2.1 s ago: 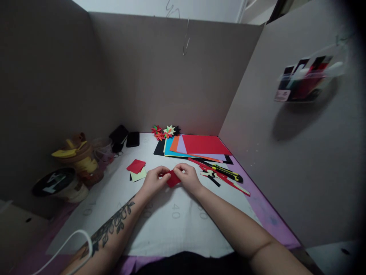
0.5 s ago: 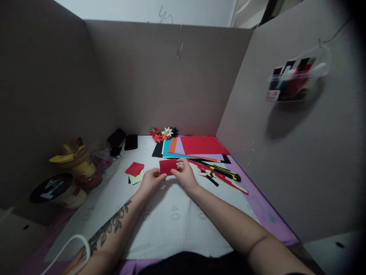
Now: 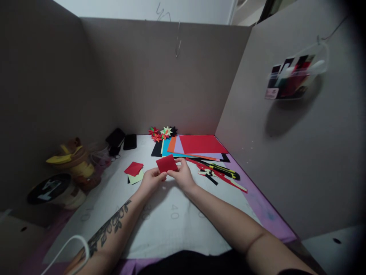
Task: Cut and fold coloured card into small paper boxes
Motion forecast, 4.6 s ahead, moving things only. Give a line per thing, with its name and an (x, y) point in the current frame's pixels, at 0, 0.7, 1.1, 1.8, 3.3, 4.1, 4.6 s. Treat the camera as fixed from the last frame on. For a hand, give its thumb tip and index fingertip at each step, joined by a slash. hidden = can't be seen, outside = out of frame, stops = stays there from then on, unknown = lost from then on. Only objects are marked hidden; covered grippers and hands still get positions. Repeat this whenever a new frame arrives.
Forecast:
small folded red card: (167, 164) (161, 171) (160, 173) (160, 171) (169, 180) (164, 177) (163, 176)
black and yellow utility knife: (223, 170) (214, 166) (215, 165) (194, 165) (186, 176) (180, 172) (178, 174)
left hand: (168, 173)/(164, 178) (165, 173)/(167, 176) (164, 178)/(167, 178) (163, 173)/(165, 175) (172, 190)/(174, 173) (165, 171)/(166, 174) (164, 170)/(167, 170)
right hand: (168, 171)/(175, 163) (216, 169)/(215, 165) (216, 169)/(215, 164) (202, 168)/(195, 162) (190, 177)/(181, 174) (184, 172)/(176, 169) (182, 174)/(173, 171)

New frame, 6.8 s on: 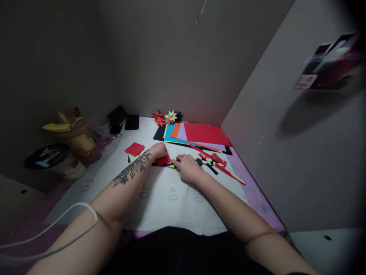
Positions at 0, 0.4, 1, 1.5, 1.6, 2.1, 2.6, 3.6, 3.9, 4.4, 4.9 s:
small folded red card: (164, 160) (163, 161) (154, 162) (160, 142) (158, 143) (155, 144) (154, 144) (151, 142) (149, 142) stops
black and yellow utility knife: (173, 166) (179, 169) (197, 152) (194, 146) (194, 146) (193, 148) (192, 149) (193, 147) (195, 147) (187, 153) (186, 153)
left hand: (166, 155)/(165, 156) (164, 155)/(167, 154) (156, 159)/(158, 156) (157, 143)/(156, 139) (157, 143)/(157, 140) (155, 143)/(152, 141) (155, 142)/(153, 140) (152, 140)/(146, 139) (151, 142)/(144, 139) (148, 139)/(141, 137) (149, 139)/(141, 137)
right hand: (177, 168)/(172, 164) (186, 169)/(175, 166) (200, 155)/(191, 147) (200, 152)/(194, 141) (201, 152)/(195, 140) (202, 155)/(194, 142) (201, 155)/(191, 143) (200, 153)/(190, 146) (199, 153)/(194, 143) (194, 158)/(186, 151) (193, 158)/(184, 151)

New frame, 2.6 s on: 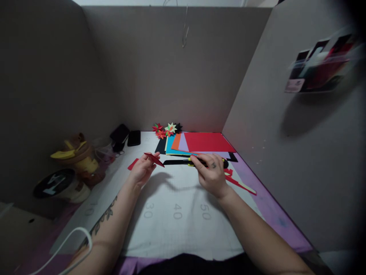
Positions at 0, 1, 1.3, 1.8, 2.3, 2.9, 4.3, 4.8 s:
small folded red card: (154, 160) (151, 159) (149, 159) (145, 157) (146, 158) (162, 169) hidden (165, 176)
black and yellow utility knife: (192, 162) (192, 160) (195, 159) (188, 167) (187, 167) (186, 175) (181, 172) (181, 173)
left hand: (155, 158)/(153, 156) (152, 157)/(146, 156) (151, 158)/(145, 156) (147, 156)/(141, 154) (148, 157)/(141, 154) (158, 170)/(156, 167) unknown
right hand: (202, 167)/(190, 157) (200, 165)/(189, 159) (199, 166)/(193, 156) (195, 171)/(186, 164) (195, 171)/(185, 164) (187, 176)/(180, 169) (185, 172)/(176, 169) (185, 174)/(178, 170)

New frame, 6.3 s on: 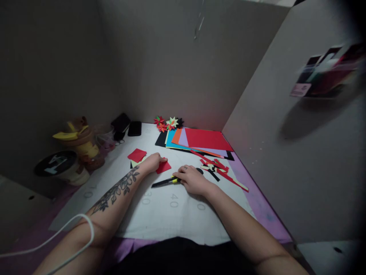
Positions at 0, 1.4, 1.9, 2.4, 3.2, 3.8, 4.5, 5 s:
small folded red card: (164, 167) (170, 157) (136, 158) (136, 157) hidden hidden hidden hidden
black and yellow utility knife: (176, 180) (227, 166) stops
stack of small card squares: (137, 157) (137, 157) (136, 164) (137, 163) (153, 161) (156, 157) (156, 157) (157, 152)
left hand: (165, 161)/(166, 163) (154, 159)/(159, 146) (132, 165)/(130, 154) (133, 166)/(130, 157) (153, 161)/(151, 147) (153, 162)/(154, 149) (153, 160)/(154, 153) (151, 155)/(152, 147)
right hand: (182, 181)/(173, 176) (174, 157)/(173, 156) (141, 159)/(142, 152) (137, 160)/(138, 156) (156, 158)/(156, 150) (158, 159)/(160, 146) (163, 158)/(160, 156) (163, 154)/(165, 151)

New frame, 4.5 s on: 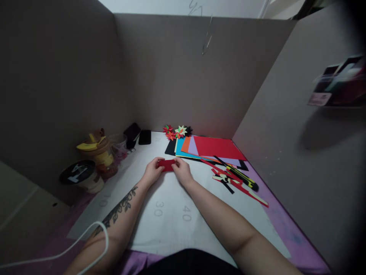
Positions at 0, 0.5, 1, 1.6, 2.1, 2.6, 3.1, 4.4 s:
stack of small card squares: (167, 165) (168, 160) (167, 164) (169, 164) (169, 165) (149, 161) stops
left hand: (164, 168)/(165, 161) (163, 163)/(164, 155) (165, 167)/(166, 159) (163, 167)/(163, 167) (163, 168)/(163, 171) (143, 161)/(144, 161) (145, 166)/(148, 166) (190, 148)/(185, 145)
right hand: (174, 166)/(171, 164) (174, 162)/(176, 159) (172, 166)/(172, 162) (174, 164)/(174, 165) (174, 165)/(173, 167) (155, 162)/(157, 156) (157, 163)/(158, 158) (198, 150)/(197, 153)

